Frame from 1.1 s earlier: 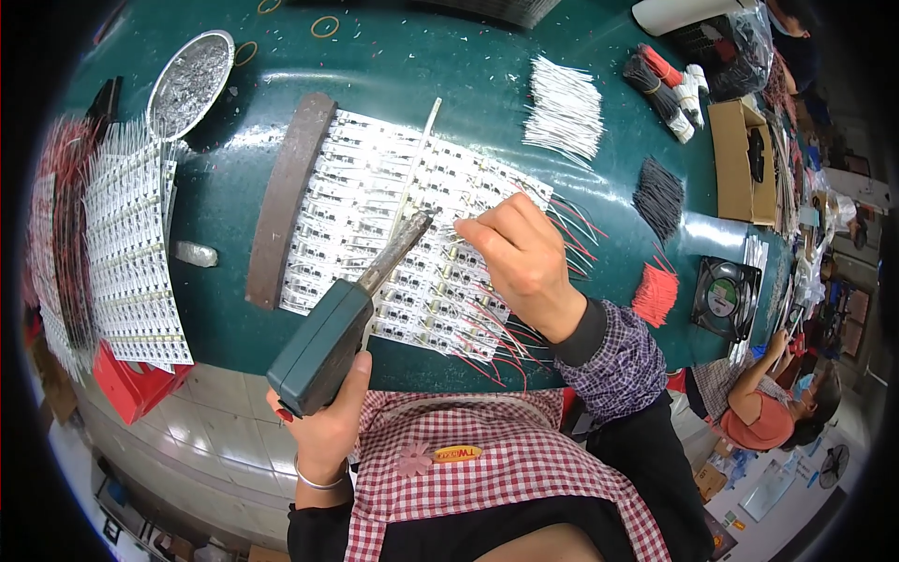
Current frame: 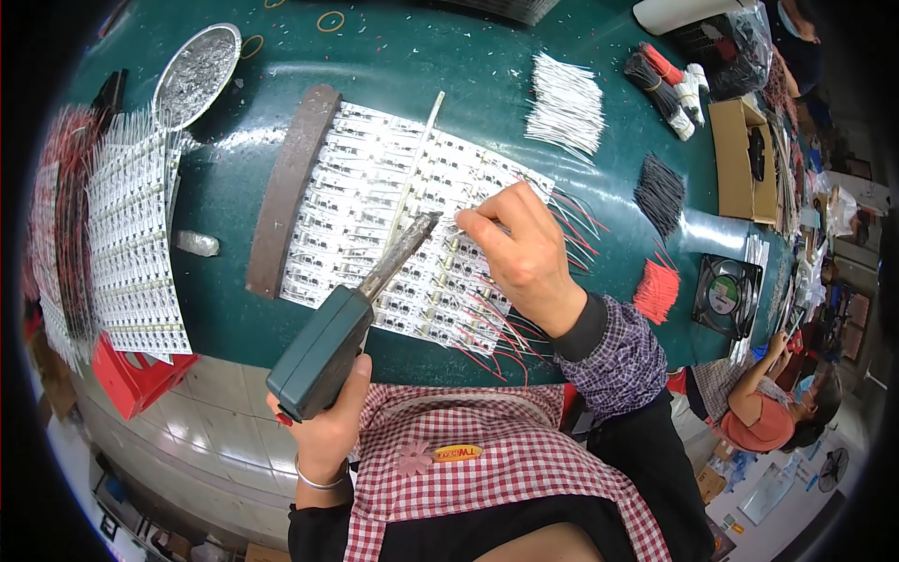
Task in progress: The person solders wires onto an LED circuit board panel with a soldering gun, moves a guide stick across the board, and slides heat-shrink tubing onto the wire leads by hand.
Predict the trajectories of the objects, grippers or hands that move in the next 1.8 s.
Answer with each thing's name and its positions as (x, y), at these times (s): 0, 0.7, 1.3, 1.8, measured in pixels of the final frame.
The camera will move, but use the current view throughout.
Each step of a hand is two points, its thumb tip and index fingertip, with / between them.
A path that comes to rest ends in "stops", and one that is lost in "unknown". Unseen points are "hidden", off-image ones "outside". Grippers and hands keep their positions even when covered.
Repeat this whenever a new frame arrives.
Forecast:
right hand: (484, 238)/(469, 219) (479, 255)/(462, 234) stops

